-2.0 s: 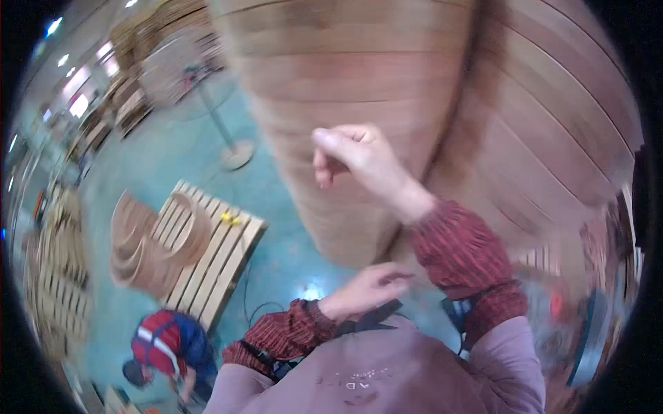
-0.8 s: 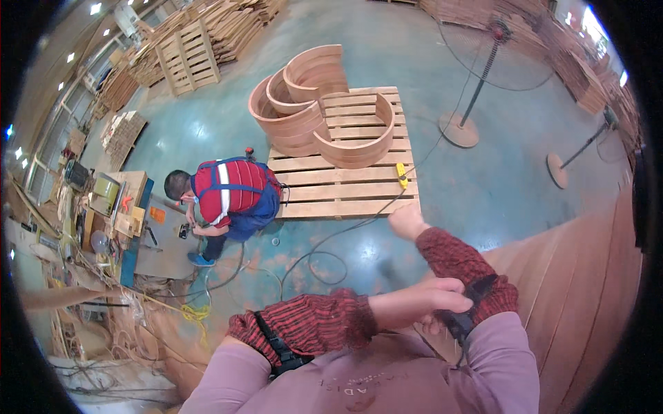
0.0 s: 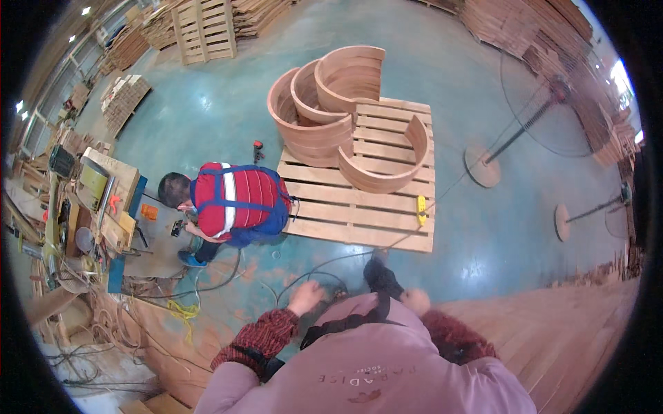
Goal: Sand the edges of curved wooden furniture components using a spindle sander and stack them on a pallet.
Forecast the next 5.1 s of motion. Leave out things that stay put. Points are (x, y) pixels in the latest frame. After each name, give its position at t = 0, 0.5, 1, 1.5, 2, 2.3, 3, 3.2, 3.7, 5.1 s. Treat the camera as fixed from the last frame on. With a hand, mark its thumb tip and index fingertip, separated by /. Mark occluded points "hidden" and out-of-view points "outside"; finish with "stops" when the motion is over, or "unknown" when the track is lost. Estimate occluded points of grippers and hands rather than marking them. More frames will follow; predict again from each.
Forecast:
curved wooden piece: (331, 67) (331, 67) (331, 67) (323, 68) (323, 64) (331, 50) (190, 330) (203, 378) outside outside
left hand: (325, 291)/(319, 291) (321, 290)/(321, 294) (321, 260)/(323, 267) (304, 249)/(307, 253) (315, 239)/(318, 247) (313, 234)/(318, 243) (177, 370)/(170, 340) (205, 407)/(197, 394) outside outside
right hand: (402, 293)/(405, 296) (408, 211)/(410, 211) (353, 137)/(355, 131) (333, 106)/(336, 97) (338, 86)/(345, 86) (366, 69)/(368, 66) (286, 259)/(270, 254) (237, 317)/(248, 317) (224, 413)/(236, 411) outside

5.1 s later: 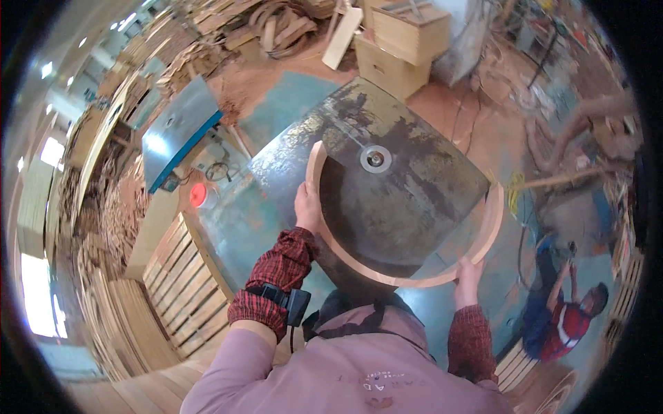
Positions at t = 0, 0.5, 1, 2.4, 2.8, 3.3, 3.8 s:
curved wooden piece: (394, 280) (372, 279) (368, 307) (400, 268) (405, 253) (405, 219) (397, 186)
left hand: (309, 182)/(310, 183) (331, 166)/(335, 164) (348, 185)/(352, 177) (373, 151)/(374, 148) (377, 140)/(381, 140) (373, 117)/(377, 121) (360, 98)/(363, 103)
right hand: (462, 258)/(472, 248) (448, 289)/(470, 286) (428, 329)/(454, 333) (466, 290)/(486, 293) (470, 276)/(490, 279) (484, 237)/(502, 239) (479, 196)/(495, 199)

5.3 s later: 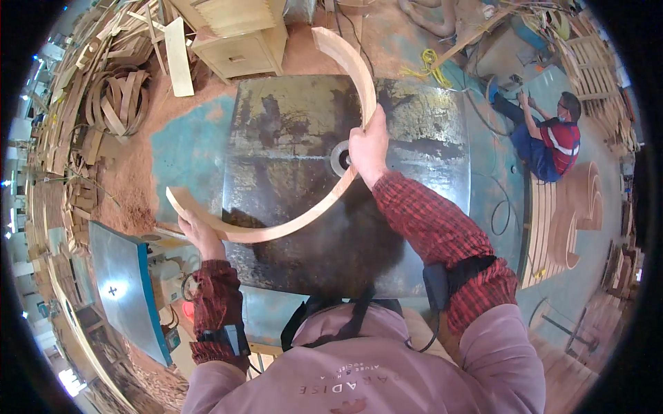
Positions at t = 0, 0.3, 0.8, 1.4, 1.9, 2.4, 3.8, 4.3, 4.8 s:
curved wooden piece: (306, 219) (309, 245) (314, 247) (330, 204) (313, 252) (284, 289) (298, 324) (357, 284) (398, 267)
left hand: (187, 208)/(184, 206) (265, 238)/(246, 216) (336, 238)/(325, 242) (341, 206)/(328, 205) (307, 270)/(300, 265) (309, 287)/(299, 287) (310, 330)/(296, 320) (342, 280)/(347, 264) (263, 215)/(260, 208)
right hand: (359, 128)/(379, 105) (355, 153)/(371, 125) (356, 137)/(362, 115) (347, 54)/(341, 37) (350, 105)/(348, 82) (358, 144)/(362, 116) (470, 222)/(426, 193) (347, 318)/(359, 297) (334, 284)/(338, 265)

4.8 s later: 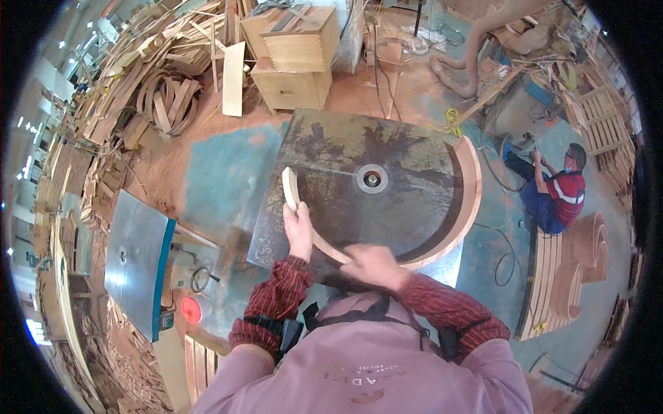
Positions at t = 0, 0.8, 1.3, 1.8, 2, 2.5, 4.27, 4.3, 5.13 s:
curved wooden piece: (399, 265) (443, 300) (445, 284) (453, 270) (454, 262) (451, 245) (353, 196) (353, 197) (341, 244)
left hand: (300, 205)/(297, 202) (369, 215)/(360, 204) (369, 202)/(362, 192) (371, 186)/(364, 177) (370, 177)/(363, 170) (370, 159)/(365, 156) (254, 161)/(252, 159) (253, 163)/(251, 162) (355, 240)/(343, 233)
right hand: (345, 268)/(351, 255) (494, 282)/(506, 271) (495, 269)/(511, 258) (497, 254)/(512, 245) (496, 246)/(511, 237) (493, 231)/(508, 223) (400, 154)/(417, 141) (398, 155)/(415, 142) (371, 182)/(375, 165)

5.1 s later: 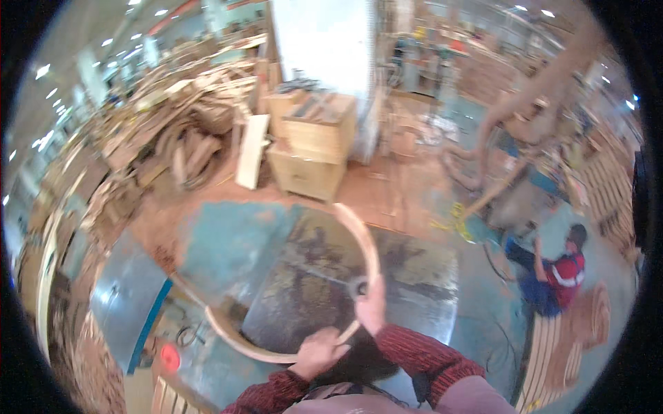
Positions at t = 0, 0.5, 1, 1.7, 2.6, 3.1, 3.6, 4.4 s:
curved wooden piece: (326, 347) (326, 349) (323, 357) (316, 380) (291, 401) (277, 377) (347, 296) (480, 349)
left hand: (340, 346)/(329, 337) (345, 347)/(332, 346) (327, 364)/(317, 360) (318, 385)/(314, 381) (297, 402)/(290, 399) (279, 384)/(266, 380) (331, 356)/(335, 327) (418, 311)/(429, 296)
right hand: (363, 294)/(370, 278) (362, 235)/(364, 218) (366, 249)/(369, 231) (375, 290)/(381, 270) (371, 329)/(386, 309) (367, 329)/(382, 302) (389, 361)/(442, 341) outside

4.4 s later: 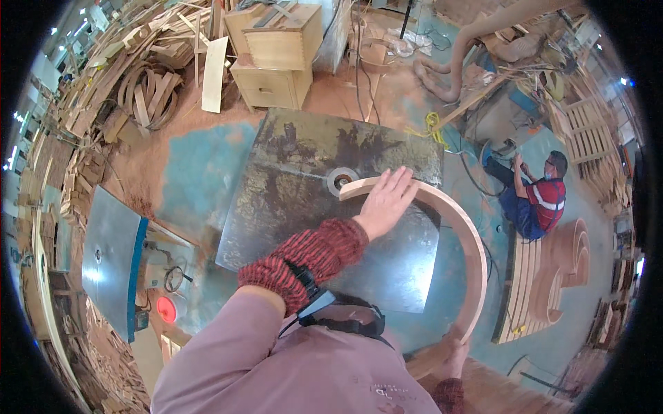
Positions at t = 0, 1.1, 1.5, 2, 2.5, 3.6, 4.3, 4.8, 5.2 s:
curved wooden piece: (473, 246) (468, 220) (468, 225) (466, 224) (464, 224) (452, 221) (409, 202) (377, 190) (346, 183)
left hand: (403, 200)/(413, 181) (391, 171)/(393, 164) (390, 172)/(392, 165) (385, 176)/(387, 167) (380, 176)/(382, 164) (357, 181)/(359, 170) (304, 190)/(304, 183) (266, 204)/(263, 196) (236, 216)/(232, 212)
right hand: (453, 339)/(457, 329) (470, 319)/(461, 312) (468, 322)/(458, 315) (469, 320)/(457, 316) (467, 320)/(458, 315) (463, 316)/(454, 310) (451, 297)/(444, 293) (437, 278)/(434, 276) (417, 250)/(418, 245)

